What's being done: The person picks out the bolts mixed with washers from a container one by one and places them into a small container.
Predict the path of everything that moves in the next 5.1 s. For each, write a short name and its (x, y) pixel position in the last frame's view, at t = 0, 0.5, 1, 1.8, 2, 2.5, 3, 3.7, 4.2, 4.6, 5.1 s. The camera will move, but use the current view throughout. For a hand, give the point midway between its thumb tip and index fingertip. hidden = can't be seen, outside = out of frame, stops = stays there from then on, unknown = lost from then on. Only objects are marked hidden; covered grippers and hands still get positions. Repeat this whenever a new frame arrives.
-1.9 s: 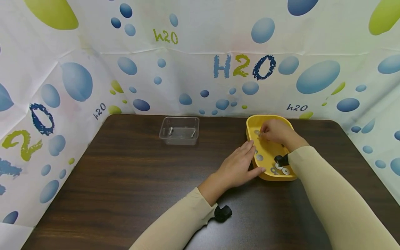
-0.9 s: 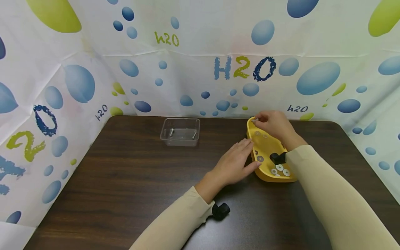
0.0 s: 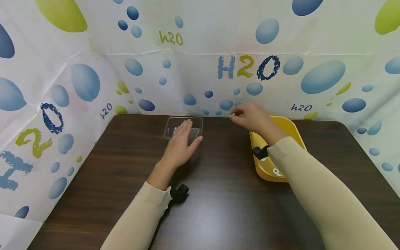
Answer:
silver bolt: (232, 115) (212, 116) (192, 129) (189, 133) (189, 134) (189, 135) (188, 136) (190, 129) (192, 132) stops
left hand: (192, 129) (170, 127) (165, 129) stops
right hand: (226, 116) (207, 117) (187, 130) (184, 133) (183, 135) (183, 136) (182, 138) (182, 139) (184, 135) (210, 124) (263, 116)

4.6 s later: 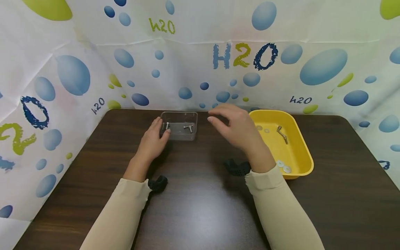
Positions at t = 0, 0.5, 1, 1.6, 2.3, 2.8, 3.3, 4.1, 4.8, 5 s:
right hand: (204, 117) (260, 107) (264, 126) (256, 130) (250, 139) (249, 147) (250, 152) (248, 147) (249, 139) (250, 139)

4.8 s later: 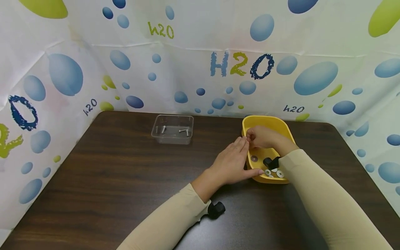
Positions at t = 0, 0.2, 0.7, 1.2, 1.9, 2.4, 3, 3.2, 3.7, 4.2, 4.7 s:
silver bolt: hidden hidden (253, 135) (252, 121) (212, 119) (191, 127) (178, 131) (178, 134) stops
right hand: (243, 146) (244, 146) (248, 141) (248, 122) (208, 119) (187, 128) (174, 132) (173, 134) stops

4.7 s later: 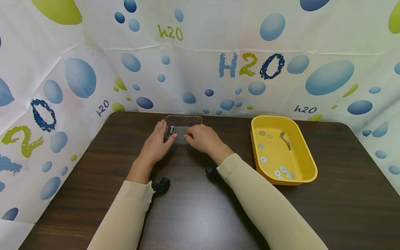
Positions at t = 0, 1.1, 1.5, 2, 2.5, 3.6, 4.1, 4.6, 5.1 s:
silver bolt: (282, 135) (282, 135) (282, 135) (282, 135) hidden hidden hidden hidden (269, 143)
right hand: (181, 137) (181, 137) (181, 137) (194, 124) (229, 115) (269, 140) (267, 138) (269, 141) (262, 144)

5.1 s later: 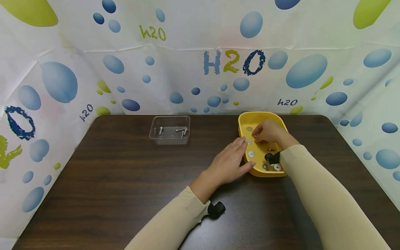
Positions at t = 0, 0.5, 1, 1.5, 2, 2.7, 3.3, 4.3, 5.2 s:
silver bolt: (255, 138) (254, 135) (253, 131) (251, 129) (248, 120) (216, 118) (178, 127) (170, 137) (170, 138)
right hand: (249, 138) (249, 136) (249, 133) (247, 132) (244, 121) (212, 119) (175, 128) (166, 137) (167, 138)

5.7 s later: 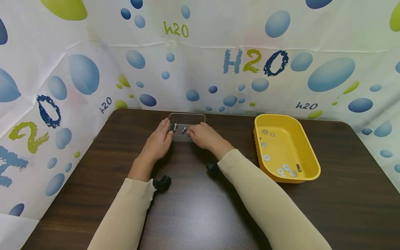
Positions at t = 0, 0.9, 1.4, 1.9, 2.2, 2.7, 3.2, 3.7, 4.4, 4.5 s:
left hand: (166, 125) (166, 124) (183, 122) (235, 136) (257, 150) (260, 158) unknown
right hand: (183, 135) (185, 131) (220, 117) (253, 120) (259, 133) (254, 143) (254, 142) (257, 140) (260, 145) (262, 145)

